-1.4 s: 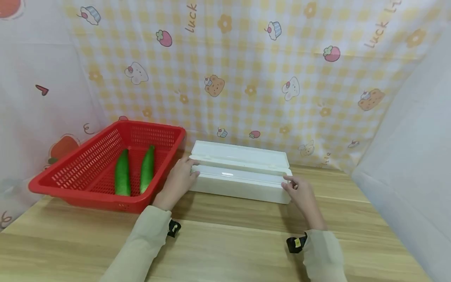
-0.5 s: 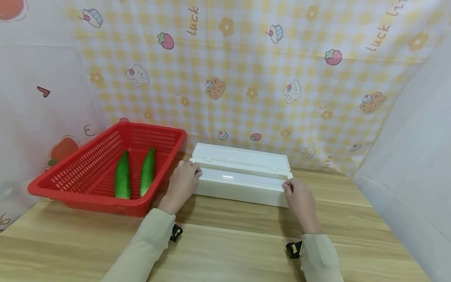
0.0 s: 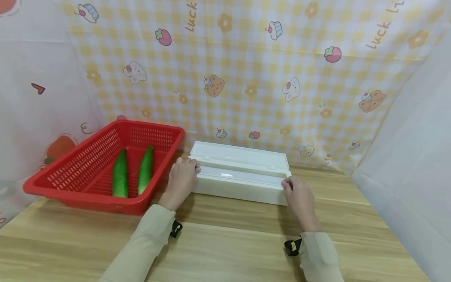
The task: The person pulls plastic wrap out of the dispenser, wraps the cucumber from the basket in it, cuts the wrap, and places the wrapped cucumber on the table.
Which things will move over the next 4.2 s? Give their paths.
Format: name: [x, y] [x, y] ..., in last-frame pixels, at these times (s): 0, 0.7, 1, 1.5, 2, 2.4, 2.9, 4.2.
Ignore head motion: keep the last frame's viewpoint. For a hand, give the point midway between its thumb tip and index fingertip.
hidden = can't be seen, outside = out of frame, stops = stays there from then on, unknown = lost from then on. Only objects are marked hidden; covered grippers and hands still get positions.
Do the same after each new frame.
clear plastic wrap sheet: [240, 178] [241, 177] [241, 176] [241, 174] [242, 170] [242, 168] [245, 164] [247, 159]
left hand: [195, 170] [197, 165] [198, 163] [198, 163] [196, 159] [196, 153] [194, 147] [189, 136]
right hand: [282, 184] [287, 179] [287, 176] [285, 174] [288, 170] [293, 165] [299, 161] [315, 154]

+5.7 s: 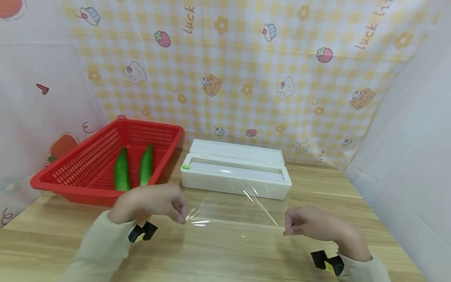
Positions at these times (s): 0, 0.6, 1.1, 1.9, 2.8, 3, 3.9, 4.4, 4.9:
clear plastic wrap sheet: [235, 206] [233, 214] [233, 217] [234, 217] [217, 211] stops
left hand: [178, 224] [179, 234] [183, 232] [182, 237] [181, 183] [170, 172] [143, 173] [146, 183] unknown
right hand: [286, 235] [278, 245] [271, 244] [280, 250] [228, 226] [195, 220] [140, 204] stops

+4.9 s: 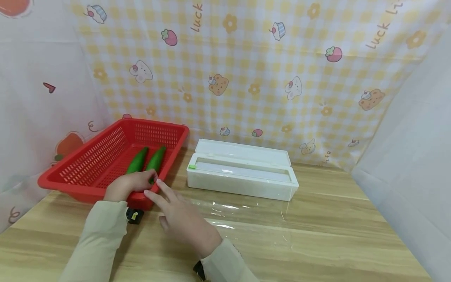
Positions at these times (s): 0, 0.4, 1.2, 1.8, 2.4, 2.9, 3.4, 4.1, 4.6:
green cucumber: [154, 164] [157, 164] [158, 129] [224, 161] [236, 189] [238, 214] [237, 216] stops
right hand: [148, 205] [148, 205] [181, 181] [280, 144] [272, 192] [269, 224] [267, 227] [265, 225] [248, 244]

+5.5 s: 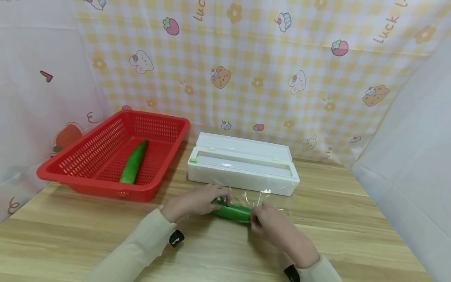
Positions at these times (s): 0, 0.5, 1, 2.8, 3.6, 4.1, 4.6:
green cucumber: [240, 213] [240, 212] [241, 212] [240, 208] [240, 206] [239, 203] [239, 200]
clear plastic wrap sheet: [240, 204] [240, 203] [241, 199] [243, 197] [243, 195] [243, 194] [242, 192]
left hand: [222, 209] [218, 218] [219, 209] [219, 225] [220, 206] [220, 202] [216, 199]
right hand: [252, 225] [253, 219] [258, 209] [250, 210] [253, 210] [250, 206] [255, 206]

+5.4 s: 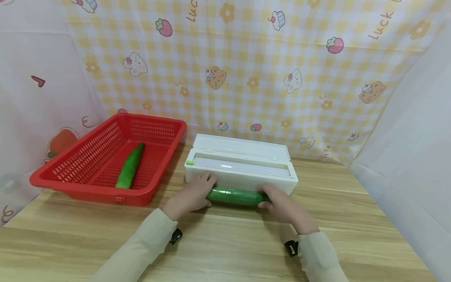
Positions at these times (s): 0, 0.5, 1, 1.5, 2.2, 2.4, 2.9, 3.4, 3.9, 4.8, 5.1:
green cucumber: [237, 197] [236, 193] [236, 192] [236, 190] [235, 193] [235, 194] [232, 194] [226, 194] [223, 194] [253, 198] [219, 194]
clear plastic wrap sheet: [238, 190] [238, 188] [238, 187] [237, 186] [237, 189] [237, 189] [231, 189] [265, 195] stops
small green slide cutter: [190, 163] [190, 163] [190, 163] [190, 163] [190, 163] [190, 163] [190, 163] [190, 163] [189, 163] [195, 164] [200, 166]
left hand: [212, 197] [212, 194] [213, 192] [214, 190] [213, 192] [213, 194] [212, 195] [207, 191] [207, 191] [206, 185] [207, 183]
right hand: [256, 201] [256, 199] [256, 199] [256, 197] [255, 202] [255, 202] [233, 189] [191, 163] [185, 163] [192, 165] [199, 166]

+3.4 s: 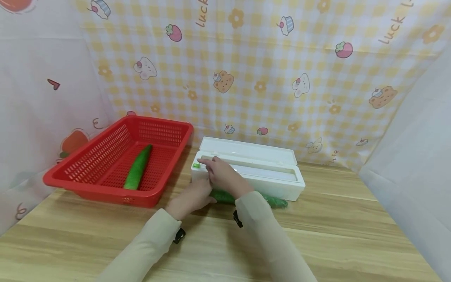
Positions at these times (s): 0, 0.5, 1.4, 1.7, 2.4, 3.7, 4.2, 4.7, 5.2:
green cucumber: [232, 197] [229, 197] [260, 202] [225, 197] [235, 197] stops
clear plastic wrap sheet: [271, 199] [272, 199] [267, 199] [270, 199] [232, 193] [239, 194] stops
small green slide cutter: [197, 165] [196, 165] [201, 166] [207, 168] [226, 171] [250, 175] [274, 177] [288, 179] [295, 180]
right hand: [198, 165] [192, 166] [199, 168] [206, 168] [223, 169] [247, 174] [271, 177] [284, 179] [291, 182]

